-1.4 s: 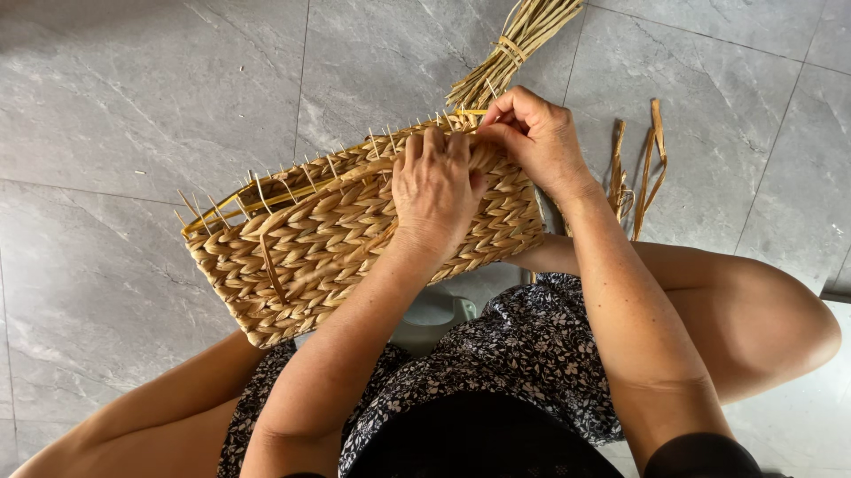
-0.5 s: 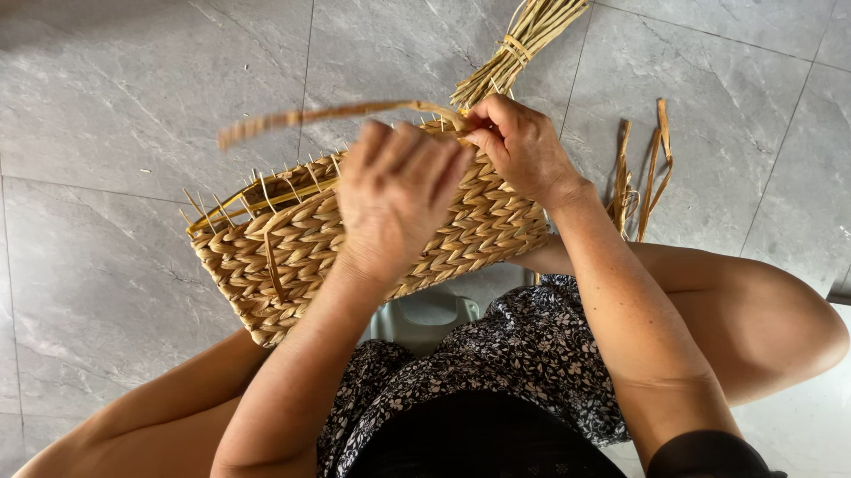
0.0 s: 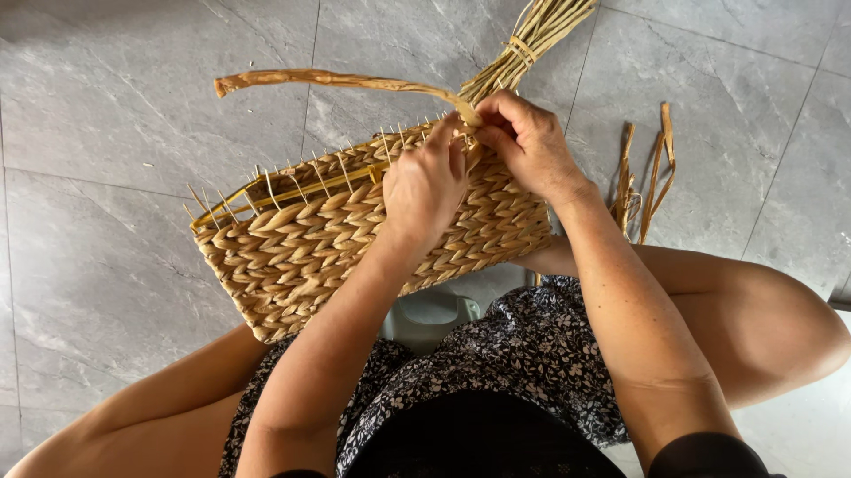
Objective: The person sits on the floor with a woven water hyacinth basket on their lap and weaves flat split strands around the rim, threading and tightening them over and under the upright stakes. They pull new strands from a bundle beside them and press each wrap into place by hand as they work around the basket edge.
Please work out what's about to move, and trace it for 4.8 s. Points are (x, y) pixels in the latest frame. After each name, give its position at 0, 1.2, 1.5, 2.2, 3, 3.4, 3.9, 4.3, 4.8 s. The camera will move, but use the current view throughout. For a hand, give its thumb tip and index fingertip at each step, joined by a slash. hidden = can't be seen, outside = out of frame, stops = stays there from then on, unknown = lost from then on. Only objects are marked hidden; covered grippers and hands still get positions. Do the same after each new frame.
flat hyacinth strand with blunt end: (339, 80) (423, 230) (367, 189) (374, 140) (383, 177) (319, 183) (298, 194) (306, 201) (292, 172)
tapered hyacinth strand: hidden hidden hidden (282, 208) (386, 215) (420, 217) (409, 214) hidden hidden
left hand: (460, 143)/(454, 126) (449, 166)/(426, 154) (441, 169)/(444, 148) (414, 138)/(393, 136) (452, 143)/(449, 139) (403, 151)/(383, 141) (392, 164)/(373, 167) (442, 159)/(422, 140) (424, 143)/(403, 139)
right hand: (477, 129)/(480, 117) (465, 126)/(470, 120) (486, 104)/(479, 103) (451, 130)/(456, 125) (459, 124)/(460, 114) (446, 136)/(445, 127) (450, 126)/(459, 122) (472, 108)/(470, 110) (432, 133)/(437, 130)

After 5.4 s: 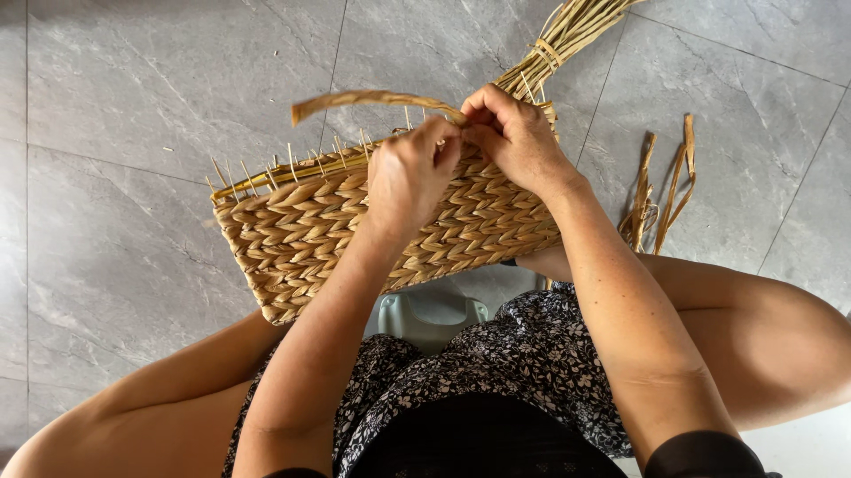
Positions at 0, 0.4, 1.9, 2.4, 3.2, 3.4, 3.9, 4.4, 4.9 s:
woven water hyacinth basket: (388, 216) (388, 215) (374, 234) (365, 241) (396, 234) stops
flat hyacinth strand with blunt end: (379, 97) (338, 197) (400, 221) stops
long hyacinth strand with curled tip: (644, 179) (644, 179) (644, 179) (634, 187) (625, 82) (570, 114) (436, 164) (39, 331) (326, 260)
left hand: (454, 138)/(448, 140) (442, 148)/(426, 141) (164, 239)/(204, 229) (172, 248)/(190, 225) (362, 178)/(378, 161) (521, 110)/(532, 88) (314, 103)/(365, 114) (76, 202)/(93, 199) (463, 189)/(457, 183)
right hand: (467, 128)/(466, 120) (456, 135)/(453, 138) (517, 105)/(504, 127) (640, 122)/(635, 128) (610, 93)/(607, 95) (574, 137)/(563, 136) (512, 189)/(495, 189) (521, 173)/(516, 168) (493, 174)/(498, 166)

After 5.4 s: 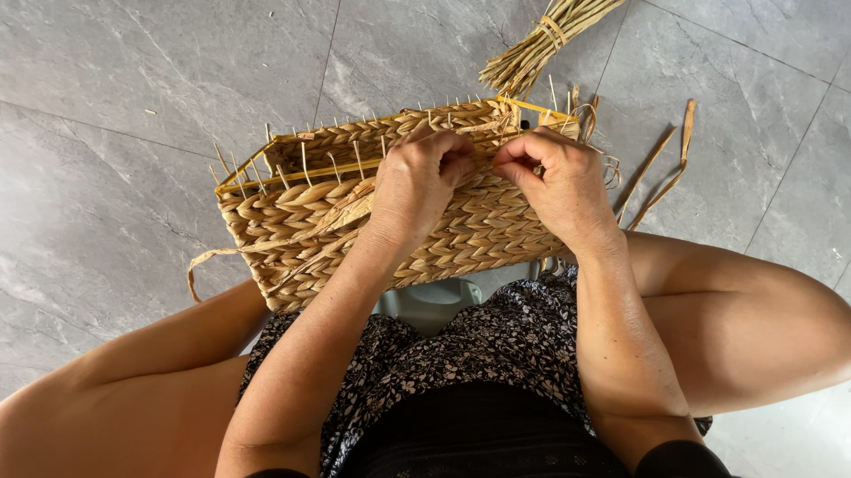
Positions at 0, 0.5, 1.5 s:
long hyacinth strand with curled tip: (326, 228) (324, 226) (368, 200)
left hand: (469, 162)/(463, 154) (464, 172)/(456, 161) (396, 122)/(375, 125)
right hand: (499, 167)/(502, 157) (475, 131)/(482, 124) (450, 152)/(457, 142)

